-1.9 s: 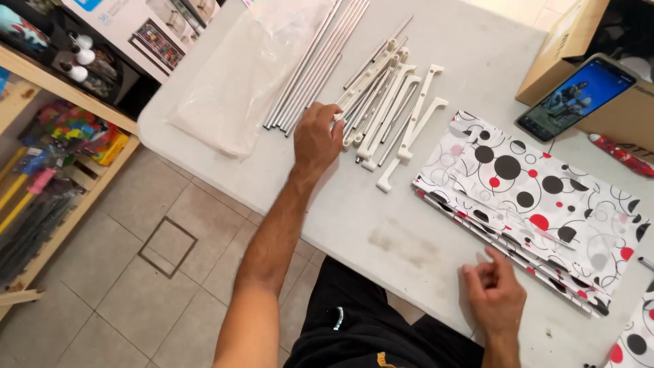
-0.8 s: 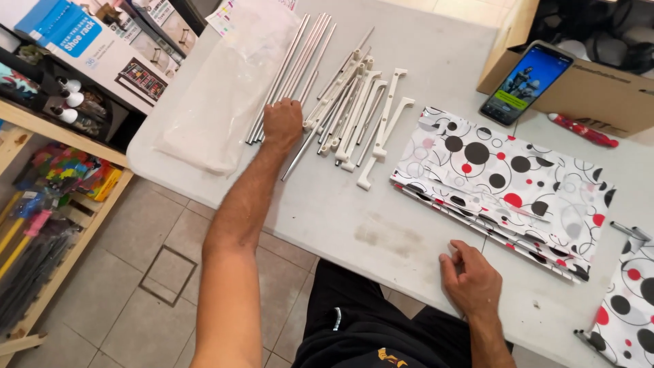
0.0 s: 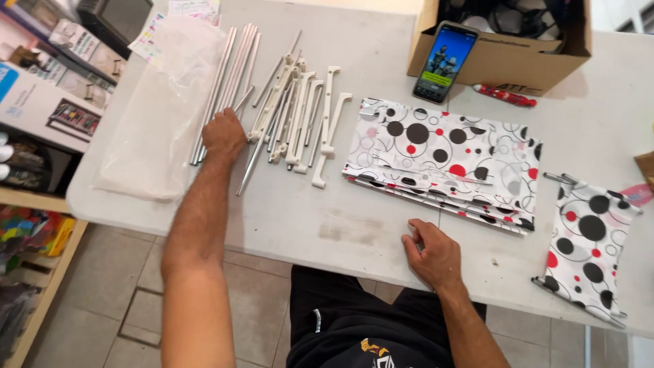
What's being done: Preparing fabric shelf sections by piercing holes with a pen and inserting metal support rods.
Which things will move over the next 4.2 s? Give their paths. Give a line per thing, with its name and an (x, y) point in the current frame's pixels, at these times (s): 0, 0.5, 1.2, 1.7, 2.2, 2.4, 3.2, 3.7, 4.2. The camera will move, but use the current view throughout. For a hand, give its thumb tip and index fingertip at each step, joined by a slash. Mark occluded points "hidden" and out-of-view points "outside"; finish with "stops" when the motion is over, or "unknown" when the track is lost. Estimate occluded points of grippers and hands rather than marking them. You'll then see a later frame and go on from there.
short metal rod: (241, 102) (324, 109) (332, 112) (325, 102) (427, 212) (450, 212) (484, 249) stops
short metal rod: hidden hidden (302, 124) (318, 112) (421, 198) (436, 200) (459, 232) stops
left hand: (231, 120)/(227, 120) (312, 122)/(308, 120) (311, 129)/(303, 132) (319, 136)/(316, 147) (397, 232)/(386, 248) (311, 144)/(308, 137) (454, 174)/(463, 150) (469, 179)/(473, 172) (479, 164)/(486, 166)
right hand: (403, 237)/(410, 223) (405, 236)/(411, 223) (405, 236)/(409, 224) (406, 237)/(412, 222) (416, 199)/(398, 214) (438, 206)/(420, 213) (456, 246)/(444, 238) stops

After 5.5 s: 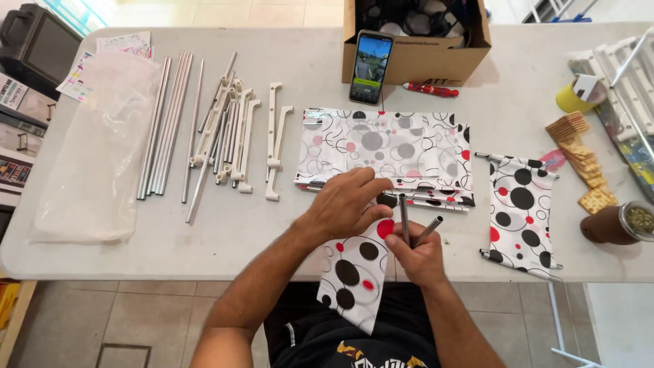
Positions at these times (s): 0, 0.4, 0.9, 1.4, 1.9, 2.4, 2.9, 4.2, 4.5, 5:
short metal rod: (427, 231) (434, 223) (437, 216) (439, 227) (433, 206) (420, 208) (431, 173) (416, 208) (403, 219) (374, 229)
short metal rod: (405, 219) (417, 208) (408, 199) (405, 210) (406, 208) (393, 203) (402, 193) (342, 144) stops
small polka-dot fabric panel: (356, 266) (370, 248) (363, 241) (359, 242) (356, 246) (342, 242) (357, 243) (350, 188) stops
left hand: (392, 211)/(391, 183) (391, 223)/(393, 183) (380, 214)/(386, 177) (379, 209)/(386, 184) (391, 207)/(385, 205) (372, 205)/(360, 206) (386, 197)/(378, 194) (378, 245)/(372, 235) (373, 237)/(369, 236) (372, 236)/(369, 233)
right hand: (388, 237)/(388, 234) (397, 227)/(395, 227) (417, 219)/(414, 210) (420, 219)/(416, 212) (417, 213)/(414, 206) (401, 211)/(401, 205) (410, 172)/(411, 185) (419, 218)/(412, 215) (402, 230)/(400, 223) (379, 245)/(377, 236)

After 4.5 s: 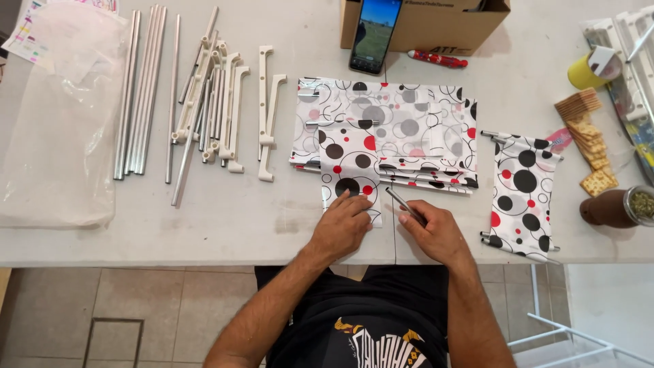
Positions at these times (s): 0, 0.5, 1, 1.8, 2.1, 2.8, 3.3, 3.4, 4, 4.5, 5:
short metal rod: (405, 205) (373, 214) (379, 209) (409, 216) (405, 214) (401, 195) (392, 211) (393, 212) (397, 214) (395, 219) (389, 221)
left hand: (373, 223)/(368, 221) (371, 222)/(368, 218) (371, 224)/(369, 221) (370, 227)/(369, 218) (371, 226)/(372, 213) (363, 209)/(365, 205) (365, 208)/(367, 205) (365, 208)/(367, 205) (368, 212)/(369, 208) (368, 214)/(369, 210) (370, 222)/(368, 219)
right hand: (404, 216)/(401, 209) (378, 230)/(376, 222) (381, 231)/(382, 218) (380, 240)/(391, 213) (386, 229)/(384, 207) (406, 200)/(390, 201) (401, 215)/(399, 212) (401, 215)/(399, 212) (407, 217)/(405, 216) (407, 221)/(404, 220) (407, 223)/(398, 220)

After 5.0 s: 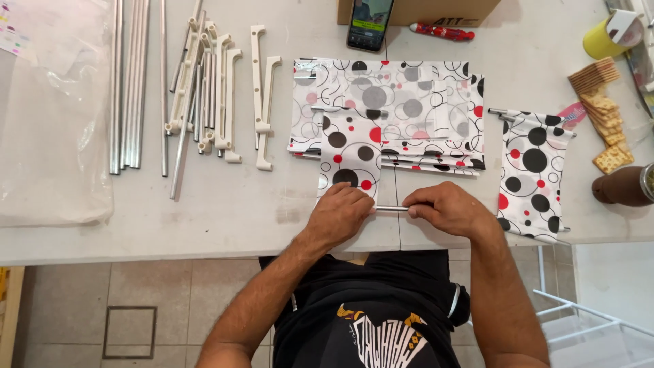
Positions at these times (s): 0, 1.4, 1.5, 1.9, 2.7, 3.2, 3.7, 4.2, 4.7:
short metal rod: (392, 209) (395, 197) (408, 203) (438, 219) (536, 246) stops
short metal rod: (346, 110) (353, 122) (354, 124) (363, 148) (545, 138) (533, 139) stops
small polka-dot fabric panel: (350, 158) (363, 165) (371, 168) (396, 192) (535, 191) stops
brown mate cup with metal straw: (624, 185) (624, 185) (624, 185) (624, 185) (624, 185) (624, 185) (624, 185) (633, 180) (450, 211)
left hand: (373, 209)/(371, 206) (384, 203)/(387, 194) (403, 208)/(401, 191) (355, 146)/(354, 125) (524, 137)/(535, 136) (396, 235)/(405, 226) (398, 233)/(407, 227) (398, 238)/(405, 232) (386, 236)/(383, 199)
right hand: (411, 209)/(402, 207) (412, 212)/(418, 202) (410, 214)/(401, 206) (430, 216)/(428, 211) (535, 250)/(534, 238) outside outside (615, 183)/outside (442, 242)/(466, 178)

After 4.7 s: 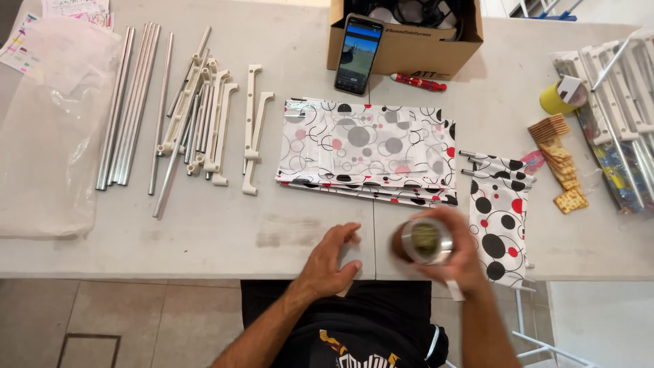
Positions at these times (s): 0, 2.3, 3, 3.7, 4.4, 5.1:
brown mate cup with metal straw: (421, 241) (362, 248) (362, 251) stops
steel thermos with black handle: hidden (599, 283) (470, 294) (463, 292) (473, 287) (475, 285)
left hand: (359, 263)/(358, 227) (368, 277)/(362, 229) (359, 283)/(356, 231) stops
right hand: (412, 270)/(434, 210) outside/(645, 307) (476, 295)/(492, 278) (467, 300)/(497, 295) (476, 300)/(502, 282) (478, 299)/(507, 283)

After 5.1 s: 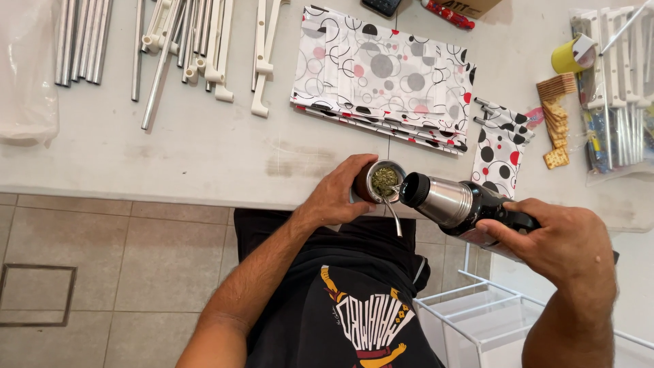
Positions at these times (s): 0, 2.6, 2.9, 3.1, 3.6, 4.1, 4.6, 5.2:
brown mate cup with metal straw: (380, 182) (378, 184) (379, 181) (387, 172) (453, 198) (475, 206) (476, 197) (460, 189)
steel thermos with black handle: (480, 217) (612, 185) (612, 185) (612, 185) hidden hidden hidden hidden
left hand: (372, 210)/(376, 157) (382, 211)/(380, 158) (384, 208)/(379, 156) (398, 203)/(385, 140) (458, 233)/(448, 150) (476, 237)/(469, 154) (473, 211)/(468, 143) (461, 219)/(451, 144)

